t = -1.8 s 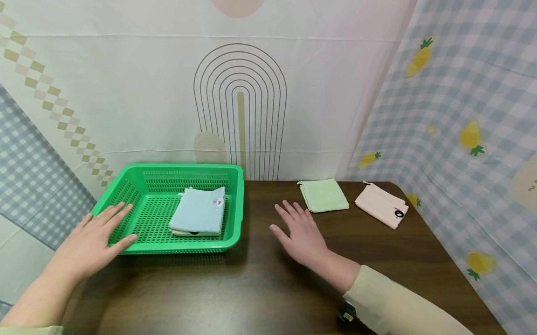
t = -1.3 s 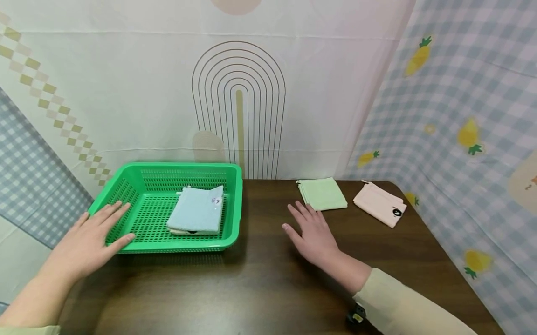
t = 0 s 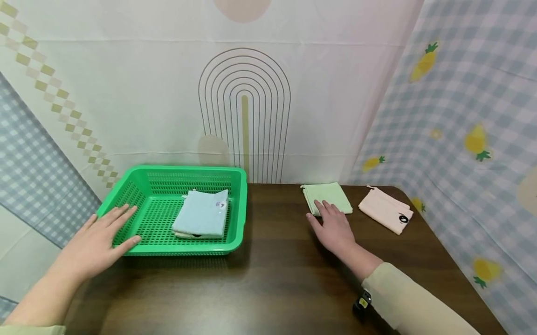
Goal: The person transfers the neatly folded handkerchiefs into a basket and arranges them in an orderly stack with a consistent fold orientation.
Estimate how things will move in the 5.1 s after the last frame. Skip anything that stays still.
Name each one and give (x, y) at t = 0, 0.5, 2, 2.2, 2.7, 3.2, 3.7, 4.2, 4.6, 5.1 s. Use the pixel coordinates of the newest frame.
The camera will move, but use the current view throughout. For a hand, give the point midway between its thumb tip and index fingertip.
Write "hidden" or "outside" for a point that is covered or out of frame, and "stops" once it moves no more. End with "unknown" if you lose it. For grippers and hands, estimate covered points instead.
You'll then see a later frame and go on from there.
right hand: (313, 207) (316, 203) (329, 193) (329, 192) (329, 191) (330, 192) (332, 191) (331, 196) stops

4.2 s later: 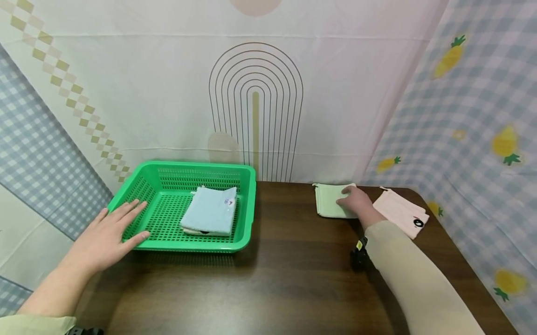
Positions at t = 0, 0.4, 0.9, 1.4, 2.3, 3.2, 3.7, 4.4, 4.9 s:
folded light green handkerchief: (336, 200) (337, 200) (337, 202) (337, 201) (334, 202) (327, 203) (319, 202) (310, 197) (300, 193)
right hand: (342, 196) (343, 197) (345, 197) (346, 196) (344, 196) (338, 197) (332, 195) (322, 190) (313, 185)

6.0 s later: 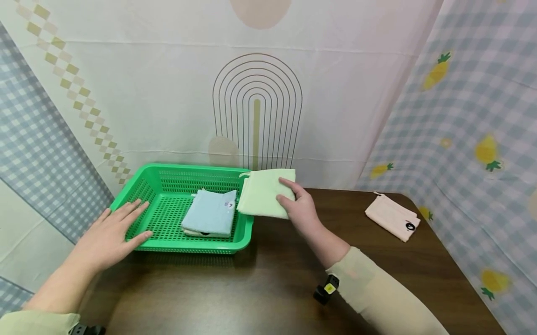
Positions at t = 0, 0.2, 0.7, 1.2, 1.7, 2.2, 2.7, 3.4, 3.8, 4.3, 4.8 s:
folded light green handkerchief: (267, 194) (262, 194) (248, 195) (235, 197) (225, 197) (216, 197) (210, 197) (204, 199) (203, 200) (205, 203) (206, 206)
right hand: (280, 187) (274, 187) (260, 189) (247, 191) (237, 190) (228, 190) (220, 189) (215, 190) (214, 192) (218, 196) (218, 198)

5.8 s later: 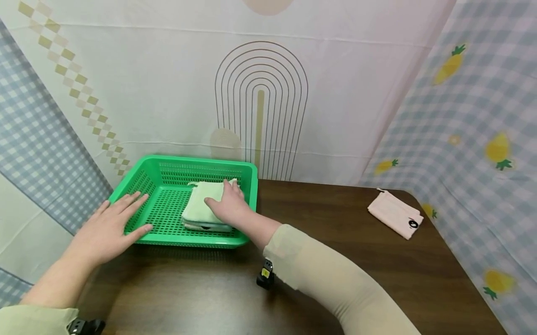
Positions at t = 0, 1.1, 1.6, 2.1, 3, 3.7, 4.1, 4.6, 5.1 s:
right hand: (219, 188) (223, 189) (239, 196) (260, 205) (293, 222) (309, 221) (320, 219) (339, 217) (356, 213)

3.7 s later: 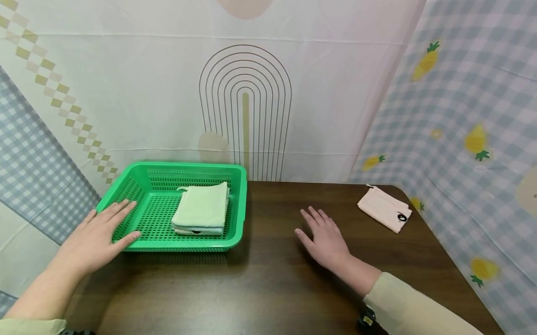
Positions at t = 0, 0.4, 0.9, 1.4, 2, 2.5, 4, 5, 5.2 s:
right hand: (300, 220) (311, 218) (329, 214) (346, 210) (364, 207) (379, 208) (395, 206) stops

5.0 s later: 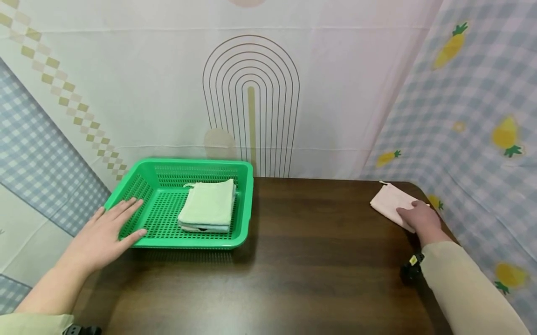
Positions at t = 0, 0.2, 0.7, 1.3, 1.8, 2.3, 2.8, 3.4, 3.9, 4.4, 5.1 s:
folded pink handkerchief: (399, 207) (398, 207) (398, 207) (398, 207) (396, 205) (391, 204) (389, 202) (378, 199) (362, 197) (350, 196) (331, 195)
right hand: (409, 206) (408, 207) (405, 207) (408, 206) (409, 204) (405, 201) (403, 199) (392, 195) (377, 193) (365, 193) (347, 191)

